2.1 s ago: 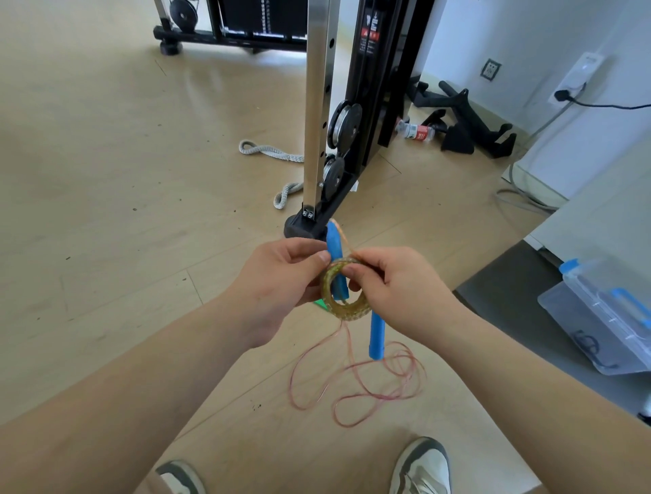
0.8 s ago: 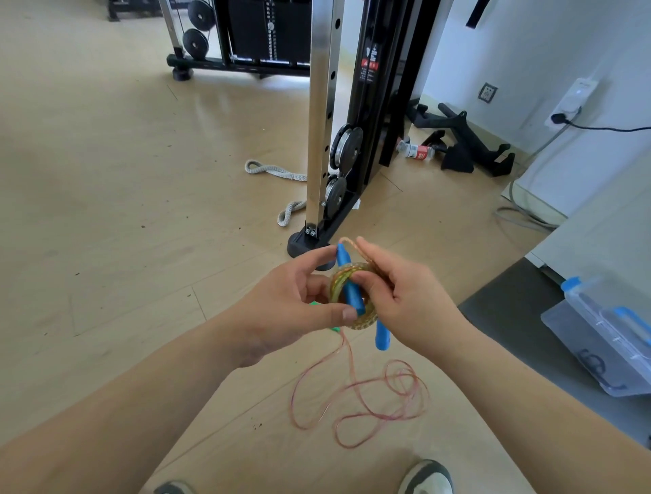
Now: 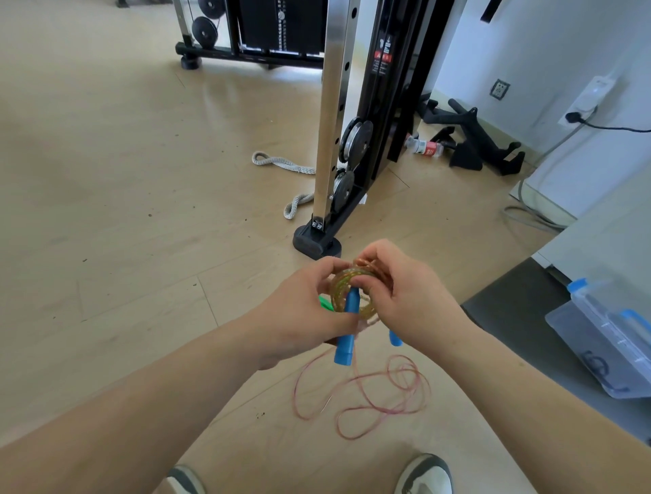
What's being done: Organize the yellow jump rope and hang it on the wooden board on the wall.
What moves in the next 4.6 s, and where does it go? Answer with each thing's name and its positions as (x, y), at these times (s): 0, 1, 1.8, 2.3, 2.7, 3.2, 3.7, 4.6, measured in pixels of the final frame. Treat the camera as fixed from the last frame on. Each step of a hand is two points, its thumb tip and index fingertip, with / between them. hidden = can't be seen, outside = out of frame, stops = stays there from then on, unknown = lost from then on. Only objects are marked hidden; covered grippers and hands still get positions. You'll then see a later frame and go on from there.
yellow jump rope with blue handles: (358, 293) (364, 302) (362, 311) (357, 292) (345, 285) (352, 294) (353, 295) (361, 292)
left hand: (364, 325)/(363, 275) (335, 295)/(341, 297) (352, 300)/(360, 295) (348, 278)/(353, 280) (330, 276)/(337, 280) (344, 284)/(352, 289) (360, 294)/(369, 292) (364, 284)/(373, 280)
right hand: (357, 276)/(360, 271) (362, 281)/(361, 286) (360, 286)/(355, 288) (371, 288)/(363, 289) (394, 299)/(379, 303) (371, 307)/(366, 306) (365, 297)/(369, 282) (367, 296)/(366, 290)

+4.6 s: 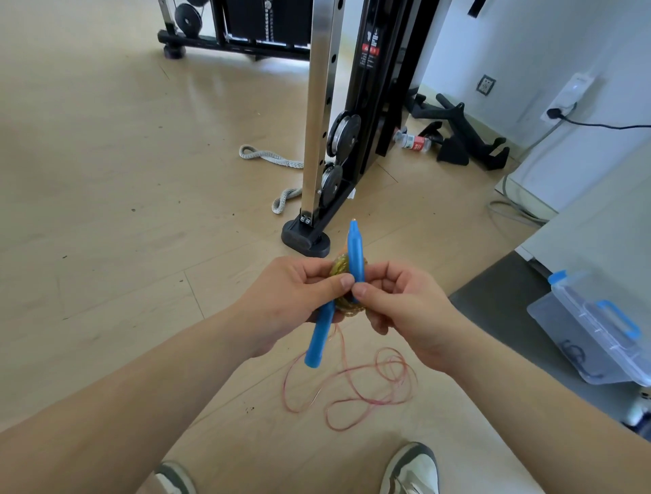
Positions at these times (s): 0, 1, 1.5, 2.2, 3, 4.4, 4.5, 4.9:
yellow jump rope with blue handles: (348, 285) (349, 295) (345, 303) (344, 302) (329, 297) hidden hidden hidden
left hand: (351, 277)/(359, 274) (343, 291)/(345, 286) (348, 294)/(346, 291) (341, 288)/(352, 283) (327, 281)/(332, 284) unknown
right hand: (354, 289)/(353, 283) (349, 305)/(345, 285) (350, 284)/(349, 283) (370, 321)/(351, 305) (369, 311)/(344, 298) unknown

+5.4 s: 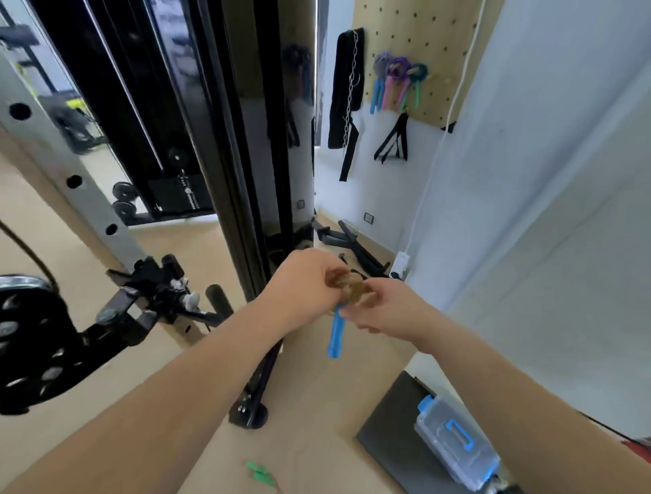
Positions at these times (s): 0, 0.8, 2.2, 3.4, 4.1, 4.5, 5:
yellow jump rope with blue handles: (350, 290) (390, 133) (430, 55) (432, 64) (433, 61) (434, 63) (431, 52)
left hand: (342, 293)/(347, 289) (383, 134)/(388, 135) (428, 60)/(434, 58) (429, 68)/(431, 64) (432, 81)/(430, 77) (427, 73)/(434, 75) (415, 63)/(423, 62)
right hand: (340, 309)/(340, 298) (388, 164)/(385, 143) (419, 71)/(430, 67) (434, 76)/(437, 77) (439, 69)/(439, 69) (443, 67)/(443, 70) (434, 58)/(433, 60)

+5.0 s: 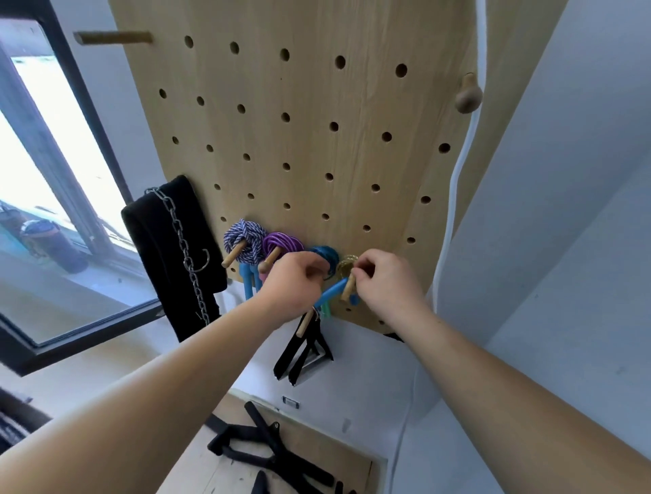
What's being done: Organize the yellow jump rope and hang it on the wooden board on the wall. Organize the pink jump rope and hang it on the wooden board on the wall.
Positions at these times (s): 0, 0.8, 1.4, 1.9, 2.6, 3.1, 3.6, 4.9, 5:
yellow jump rope with blue handles: (347, 273) (297, 356) hidden hidden hidden hidden hidden hidden hidden
left hand: (314, 276)/(329, 268) outside unknown
right hand: (354, 267)/(352, 270) outside unknown

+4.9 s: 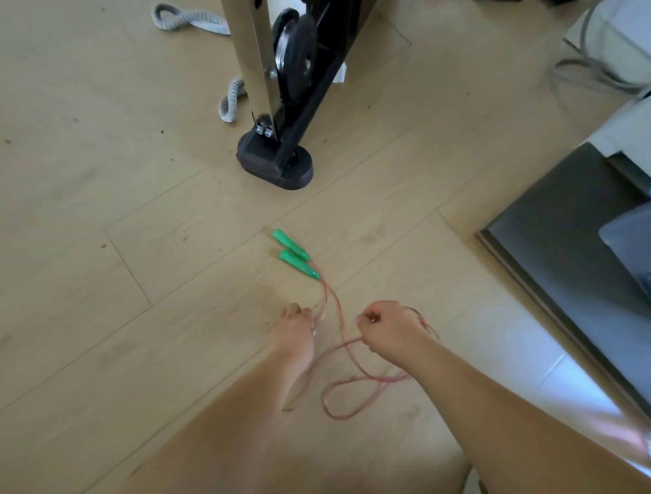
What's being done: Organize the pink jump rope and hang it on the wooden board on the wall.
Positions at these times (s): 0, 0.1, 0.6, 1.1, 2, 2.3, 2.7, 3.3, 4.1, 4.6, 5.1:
pink jump rope with green handles: (348, 351) (347, 349) (401, 420) outside hidden hidden outside outside outside outside hidden
left hand: (311, 328)/(311, 324) (323, 324)/(322, 321) (379, 305)/(377, 311) unknown
right hand: (363, 319)/(363, 329) (360, 315)/(363, 331) (390, 287)/(384, 269) outside/(560, 351) unknown

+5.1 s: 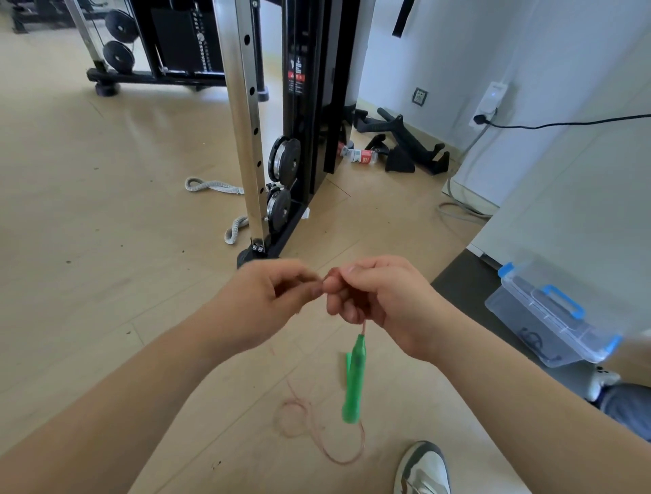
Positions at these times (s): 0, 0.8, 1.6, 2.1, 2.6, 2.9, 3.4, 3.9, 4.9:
pink jump rope with green handles: (354, 367) (341, 325) (361, 313) (356, 313) (352, 293) (329, 328) (338, 294) (330, 315) (329, 318)
left hand: (322, 283)/(323, 291) (326, 317)/(338, 321) (352, 351)/(336, 367) (319, 303)/(325, 310) (359, 338)/(347, 353) (309, 276)/(299, 277) (349, 331)/(347, 339) (317, 275)/(315, 283) (324, 291)/(347, 279)
right hand: (343, 272)/(329, 294) (354, 255)/(333, 269) (356, 260)/(348, 284) (343, 271)/(325, 293) (343, 279)/(350, 302) (325, 293)/(318, 311) (335, 272)/(338, 292) (329, 276)/(316, 297) (341, 287)/(333, 303)

